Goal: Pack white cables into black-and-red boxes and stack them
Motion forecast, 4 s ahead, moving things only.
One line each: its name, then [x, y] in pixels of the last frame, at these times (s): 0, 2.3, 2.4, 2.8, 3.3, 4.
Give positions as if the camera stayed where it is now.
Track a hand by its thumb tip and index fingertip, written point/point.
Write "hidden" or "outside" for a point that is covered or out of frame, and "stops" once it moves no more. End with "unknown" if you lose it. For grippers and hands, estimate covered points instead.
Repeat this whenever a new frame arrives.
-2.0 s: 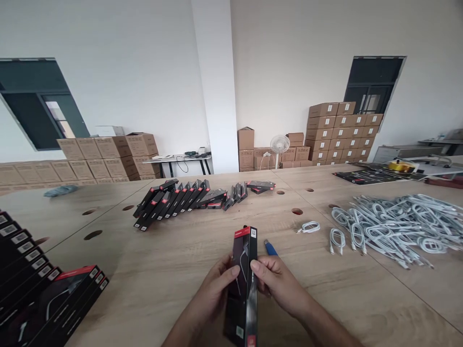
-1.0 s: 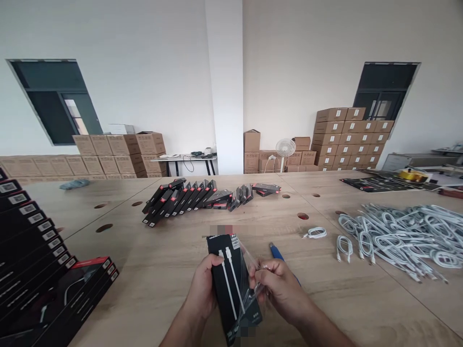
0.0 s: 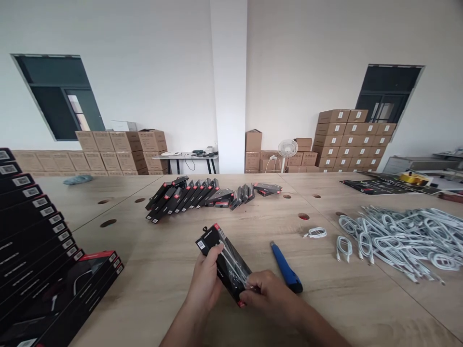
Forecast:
black-and-red cable box: [225, 264] [225, 271] [226, 269] [212, 263] [220, 266] [209, 267]
left hand: [226, 243]/[223, 247] [255, 286]/[259, 257] [255, 284]/[258, 256] [235, 273]/[244, 251] [243, 279]/[256, 258] [236, 267]/[242, 247]

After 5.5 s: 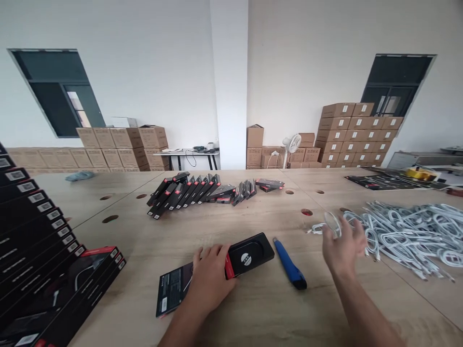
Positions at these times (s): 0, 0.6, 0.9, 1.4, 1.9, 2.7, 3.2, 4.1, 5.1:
black-and-red cable box: [196, 280] [215, 267] [229, 267] [228, 255] [237, 271] [248, 275] [248, 276] [248, 267] [75, 281]
left hand: [228, 274]/[231, 244] [239, 271]/[238, 230] [248, 277]/[253, 241] [245, 257]/[219, 231] [229, 253]/[223, 238] [230, 263]/[243, 255] [228, 267]/[242, 260] [240, 265]/[240, 238] [86, 291]/[73, 258]
right hand: [319, 219]/[321, 215] [250, 253]/[243, 246] [254, 253]/[252, 257] [257, 253]/[253, 244] [252, 272]/[252, 257] [262, 260]/[256, 252] [265, 263]/[254, 262] [260, 252]/[251, 248] [280, 266]/[279, 250]

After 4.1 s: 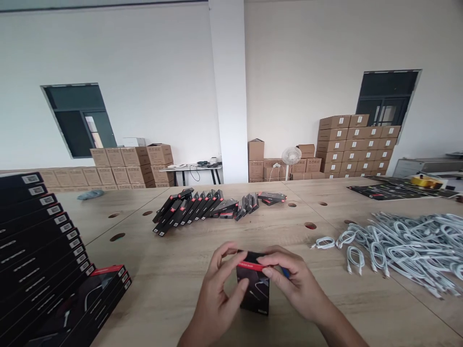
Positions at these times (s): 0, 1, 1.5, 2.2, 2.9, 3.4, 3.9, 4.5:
black-and-red cable box: [253, 284] [90, 304] [69, 319] [86, 293] stops
black-and-red cable box: [241, 207] [241, 207] [241, 207] [242, 209] [248, 248] [238, 273] [228, 271] [228, 271]
blue utility knife: [286, 272] [292, 283] [286, 264] [290, 252] [300, 252] [275, 277] [258, 292] [258, 293]
clear plastic wrapper: hidden hidden hidden hidden [245, 249] [239, 272] [230, 278] [230, 280]
left hand: [246, 282]/[245, 254] [99, 309]/[90, 276] outside/[73, 313] [241, 216]/[237, 213] [222, 233]/[223, 239] [233, 258]/[251, 255] [217, 252]/[238, 255] [219, 253]/[239, 254]
right hand: [265, 268]/[256, 264] [287, 285]/[285, 267] [286, 270]/[285, 263] [289, 256]/[288, 251] [298, 244]/[290, 251] [263, 270]/[265, 274] [263, 301]/[255, 288] [262, 300]/[254, 288]

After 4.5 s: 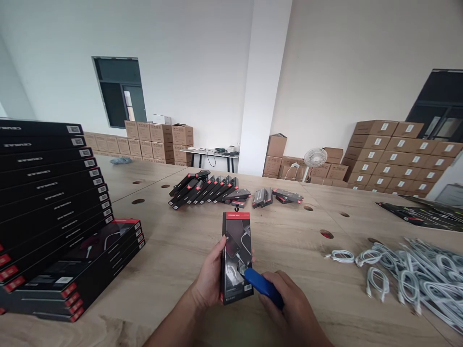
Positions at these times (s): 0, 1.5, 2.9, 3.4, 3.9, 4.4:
black-and-red cable box: [237, 255] [234, 243] [259, 278] [268, 295] [273, 298] [279, 278]
blue utility knife: [263, 285] [256, 277] [307, 284] stops
clear plastic wrapper: [236, 264] [237, 245] [264, 278] [284, 281] [282, 297] [298, 291]
left hand: [229, 236]/[248, 242] [240, 247]/[241, 230] [258, 262]/[262, 284] [253, 311]/[279, 300] [263, 282]/[273, 279] [285, 316]/[274, 250]
right hand: [265, 292]/[259, 279] [255, 287]/[253, 285] [281, 266]/[291, 289] [324, 248]/[332, 267] [311, 260]/[306, 289] [304, 260]/[298, 288]

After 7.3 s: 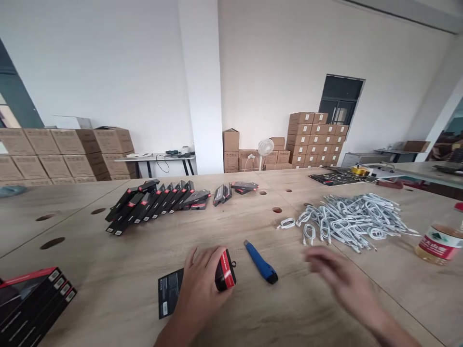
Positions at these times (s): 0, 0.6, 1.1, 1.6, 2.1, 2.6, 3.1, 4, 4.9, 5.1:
black-and-red cable box: [197, 283] [190, 283] [198, 280] [191, 284] [194, 282] [185, 283] [186, 282] [172, 302] [188, 284] [199, 277]
coiled white cable: hidden hidden hidden hidden hidden hidden hidden [230, 245] [297, 219] [297, 219]
left hand: [228, 280]/[228, 251] [222, 283]/[226, 259] [225, 286]/[232, 260] [224, 285]/[229, 258] [222, 291]/[236, 261] [213, 276]/[222, 253] [213, 275]/[221, 248] [206, 291]/[216, 257] [213, 277]/[214, 240] [220, 281]/[225, 244]
right hand: [311, 262]/[310, 255] [225, 279]/[215, 268] [233, 274]/[231, 270] [226, 280]/[216, 268] [229, 280]/[220, 267] [228, 274]/[223, 253] [223, 267]/[219, 267] [244, 239]/[245, 243] [231, 255]/[224, 255] [220, 270]/[216, 270]

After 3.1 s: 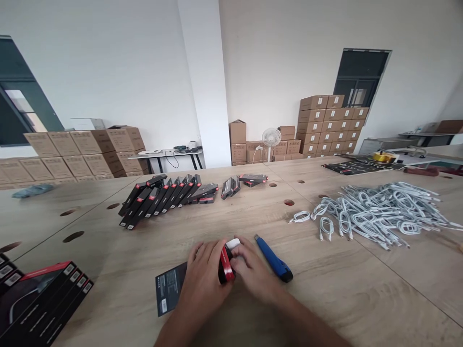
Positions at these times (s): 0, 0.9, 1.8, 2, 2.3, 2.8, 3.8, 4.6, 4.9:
black-and-red cable box: [194, 279] [181, 297] [196, 281] [206, 275] [209, 275] [217, 270] [224, 283] [224, 287] [224, 289]
coiled white cable: hidden [238, 243] [314, 212] stops
left hand: [222, 271]/[230, 243] [216, 287]/[224, 251] [222, 273]/[222, 235] [229, 279]/[233, 240] [228, 282]/[234, 243] [232, 266]/[219, 252] [205, 270]/[211, 257] [204, 269]/[216, 268] [202, 269]/[216, 270]
right hand: [233, 262]/[228, 263] [254, 234]/[255, 238] [240, 251]/[232, 251] [229, 268]/[225, 267] [236, 270]/[231, 268] [245, 254]/[234, 248] [241, 266]/[240, 254] [239, 264]/[231, 264] [240, 266]/[231, 267]

